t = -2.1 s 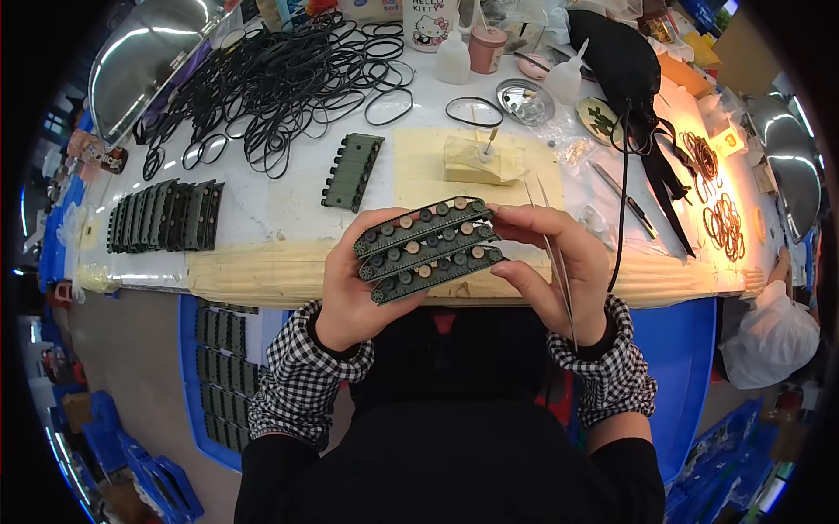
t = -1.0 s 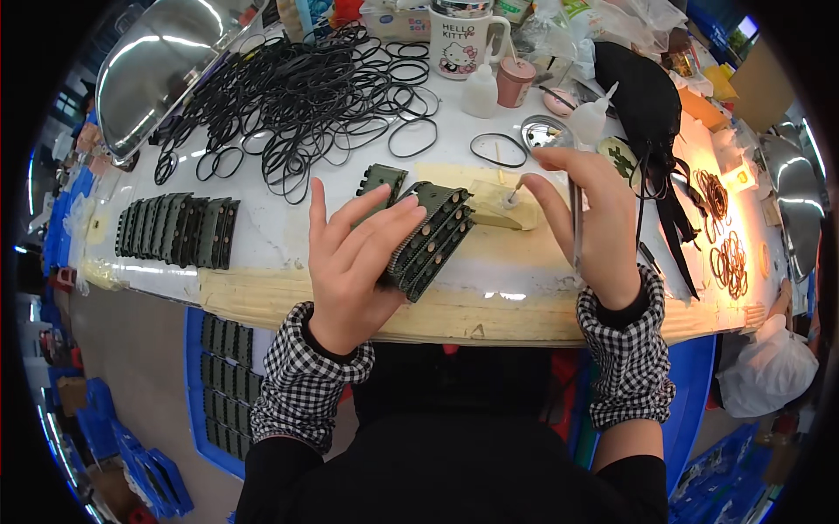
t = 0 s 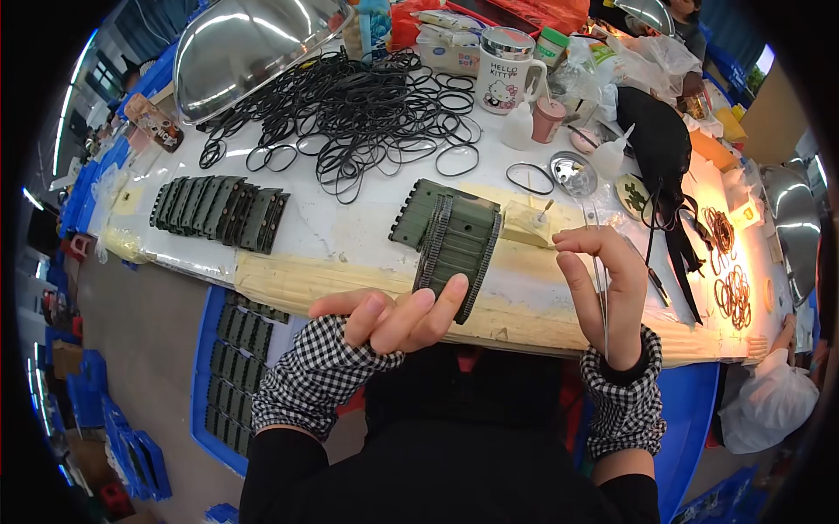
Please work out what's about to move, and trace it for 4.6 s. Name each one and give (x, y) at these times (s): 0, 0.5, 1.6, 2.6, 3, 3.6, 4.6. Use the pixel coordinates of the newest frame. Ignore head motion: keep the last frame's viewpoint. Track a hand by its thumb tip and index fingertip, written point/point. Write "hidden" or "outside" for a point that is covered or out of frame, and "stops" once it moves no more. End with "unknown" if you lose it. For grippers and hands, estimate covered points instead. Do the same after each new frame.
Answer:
stack of green toy tank chassis: (458, 252) (472, 263) (483, 276) (477, 270) (476, 269) (472, 262) (468, 258)
metal tweezers: (602, 286) (588, 240) (599, 263) (591, 270) (604, 267) (592, 276) (571, 253)
needle glue applicator: (545, 210) (545, 210) (542, 224) (531, 229) (558, 214) (534, 246) (548, 218)
left hand: (453, 304)/(450, 283) (469, 284)/(456, 247) (482, 300)/(468, 251) (477, 295)/(459, 247) (474, 294)/(455, 250) (471, 290)/(448, 242) (467, 287)/(442, 238)
right hand: (560, 255)/(568, 249) (557, 208)/(565, 191) (563, 218)/(558, 217) (551, 231)/(553, 227) (567, 216)/(572, 215) (558, 238)/(558, 236) (553, 220)/(560, 210)

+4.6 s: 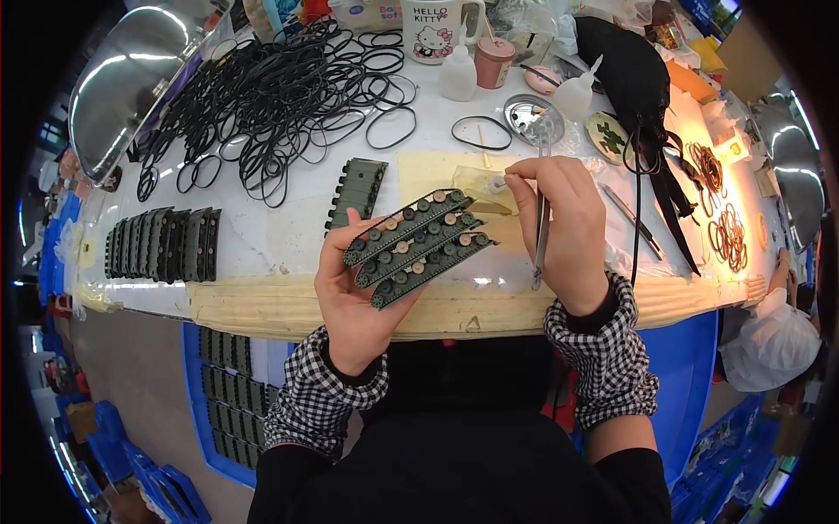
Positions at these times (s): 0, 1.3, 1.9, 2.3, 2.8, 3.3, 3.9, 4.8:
metal tweezers: (540, 220) (555, 211) (518, 246) (525, 244) (526, 244) (530, 246) (588, 231) (517, 250)
left hand: (422, 278)/(381, 230) (409, 270)/(362, 224) (426, 282)/(375, 217) (431, 290)/(380, 225) (430, 290)/(382, 226) (429, 291)/(382, 223) (408, 270)/(360, 218) (436, 279)/(389, 219)
right hand: (513, 183)/(521, 171) (514, 183)/(524, 155) (464, 257)/(464, 213) (495, 223)/(474, 212) (498, 224)/(475, 216) (498, 224)/(474, 216) (540, 198)/(549, 172) (480, 239)/(456, 223)

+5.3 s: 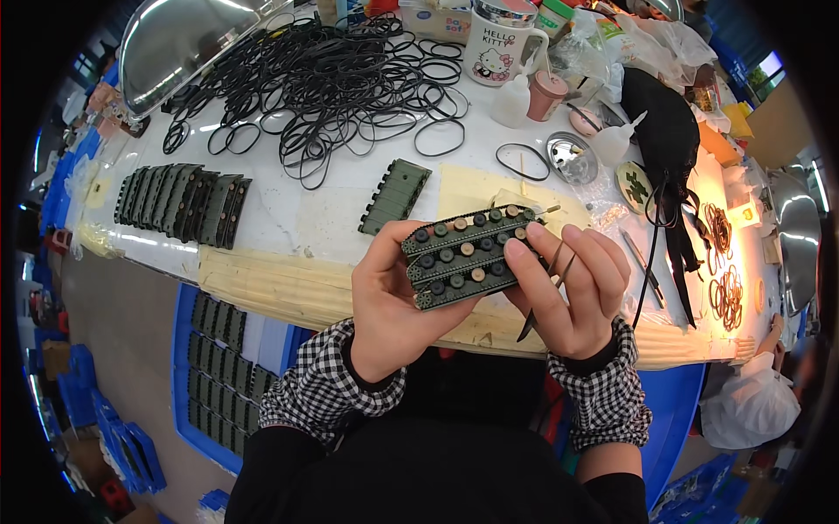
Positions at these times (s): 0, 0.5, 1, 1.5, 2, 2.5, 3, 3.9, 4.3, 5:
stack of green toy tank chassis: (471, 255) (474, 258) (471, 250) (466, 251) (463, 253) (454, 250) (443, 242) (481, 278) (481, 279) (460, 261)
metal tweezers: (553, 275) (555, 279) (548, 281) (544, 277) (539, 279) (550, 280) (590, 246) (608, 275) (601, 276) (573, 255)
needle glue applicator: (551, 210) (551, 210) (551, 210) (551, 210) (551, 210) (551, 210) (551, 210) (551, 236) (543, 234) (545, 212)
left hand: (479, 296)/(448, 232) (480, 297)/(453, 230) (480, 292)/(462, 222) (476, 294)/(451, 230) (472, 294)/(446, 232) (456, 291)/(428, 226) (444, 279)/(411, 216) (480, 313)/(465, 246) (478, 312)/(469, 248) (462, 293)/(440, 230)
right hand: (530, 251)/(509, 242) (526, 260)/(506, 243) (523, 265)/(505, 237) (520, 264)/(500, 235) (521, 256)/(497, 235) (521, 265)/(516, 229) (559, 208)/(569, 195) (568, 231)/(566, 225) (558, 233)/(559, 225) (555, 213)/(564, 207)

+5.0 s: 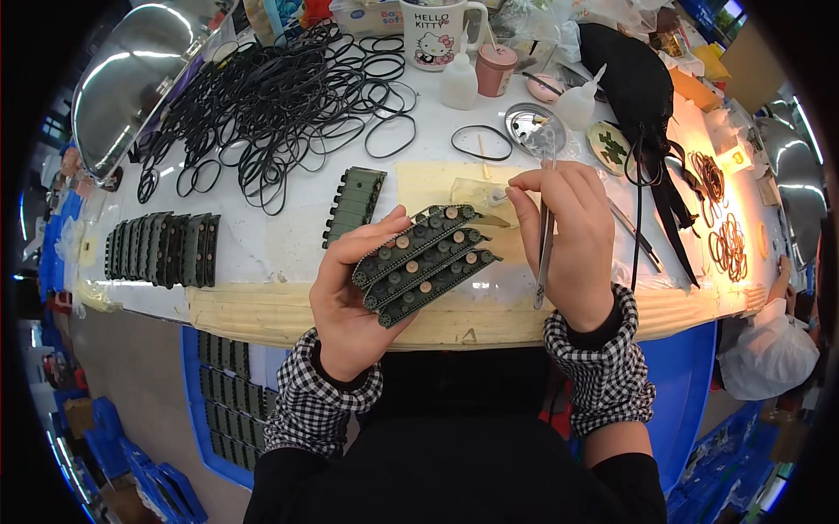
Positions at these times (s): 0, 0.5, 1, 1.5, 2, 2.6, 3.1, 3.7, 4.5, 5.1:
stack of green toy tank chassis: (422, 263) (406, 260) (428, 266) (443, 274) (449, 272) (449, 271) (435, 268) (450, 274) (453, 276) (455, 284)
metal tweezers: (545, 236) (596, 239) (595, 234) (594, 228) (592, 218) stops
needle glue applicator: (506, 195) (509, 197) (510, 197) (533, 208) (502, 228) (493, 227) (519, 189) (485, 226) (520, 186) (461, 243)
left hand: (431, 295)/(394, 236) (415, 289)/(372, 233) (431, 296)/(398, 235) (447, 305)/(421, 247) (453, 302)/(425, 242) (451, 300)/(427, 240) (440, 299)/(411, 239) (453, 303)/(428, 241) (453, 306)/(430, 247) (463, 312)/(446, 256)
right hand: (520, 194)/(527, 186) (602, 222)/(597, 208) (528, 199)/(536, 182) (552, 210)/(561, 202) (532, 239)/(525, 232) (516, 240)/(515, 233) (535, 186)/(543, 182) (499, 225)/(503, 222) (548, 179)/(550, 181) (480, 234)/(484, 230)

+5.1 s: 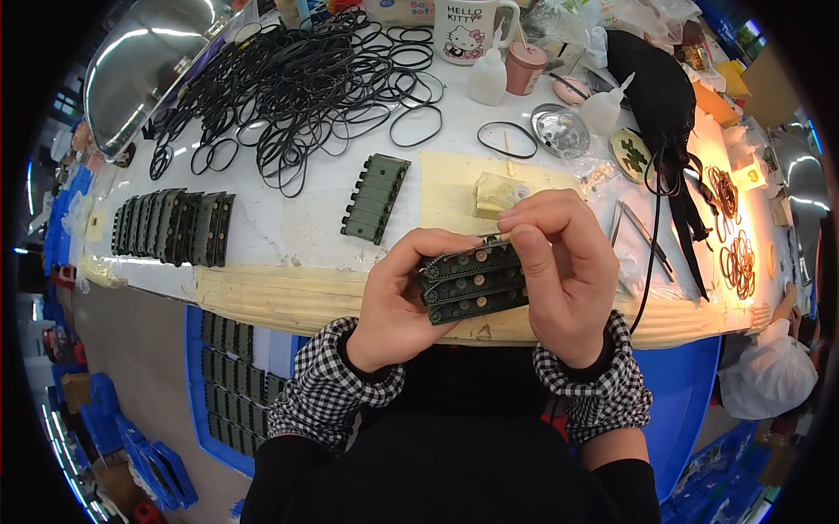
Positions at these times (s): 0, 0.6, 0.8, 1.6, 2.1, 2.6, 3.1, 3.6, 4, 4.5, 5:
stack of green toy tank chassis: (475, 279) (485, 281) (485, 285) (482, 294) (490, 295) (460, 271) (445, 278) (449, 286) stops
needle glue applicator: (490, 237) (534, 198) (545, 206) (482, 258) (509, 231) (605, 228) (641, 267) (646, 266) (642, 264) (668, 268) (637, 242)
crumpled white tissue: hidden hidden hidden hidden hidden (608, 271) (608, 271) (628, 276) (629, 279) (628, 282) (575, 354)
left hand: (482, 307)/(470, 249) (483, 308)/(477, 249) (481, 311)/(479, 252) (484, 318)/(483, 262) (483, 318)/(486, 262) (432, 299)/(457, 287) (421, 351)/(438, 300) (598, 295)/(619, 268) (609, 283)/(609, 276) (607, 283)/(607, 277) (551, 364)/(559, 355)
right hand: (508, 230)/(513, 226) (556, 190)/(565, 190) (564, 197)/(576, 197) (504, 239)/(507, 237) (537, 213)/(528, 212) (632, 219)/(622, 220) (663, 264)/(662, 268) (661, 261)/(663, 271) (657, 256)/(651, 265) (694, 261)/(677, 265) (660, 233)/(654, 237)

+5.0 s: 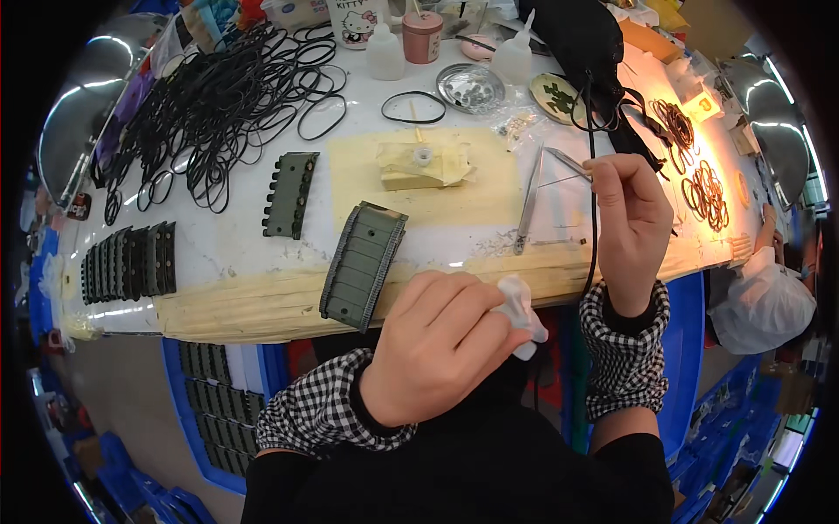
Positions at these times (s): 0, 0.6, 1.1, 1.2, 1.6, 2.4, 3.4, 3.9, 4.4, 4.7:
stack of green toy tank chassis: (363, 263) (363, 263) (363, 263) (363, 263) (363, 263) (364, 287) (350, 255) (374, 267) (378, 272) (376, 277)
needle glue applicator: (569, 178) (461, 129) (425, 141) stops
crumpled white tissue: (520, 314) (452, 340) (547, 305) (568, 296) hidden hidden hidden (557, 246) stops
left hand: (500, 331)/(502, 319) (438, 355)/(444, 334) (555, 370)/(586, 348) (579, 337)/(612, 308) (434, 377)/(427, 343) (338, 316)/(358, 290) (370, 289)/(327, 237) (400, 307)/(373, 233) (406, 309)/(370, 240) (410, 314)/(365, 246)
right hand: (596, 164)/(590, 170) (479, 108)/(484, 106) (501, 82)/(491, 48) (562, 75)/(551, 41) (501, 249)/(473, 216) (394, 265)/(349, 247) (433, 300)/(372, 224) (441, 286)/(392, 254) (446, 273)/(402, 245) (443, 271)/(403, 250)

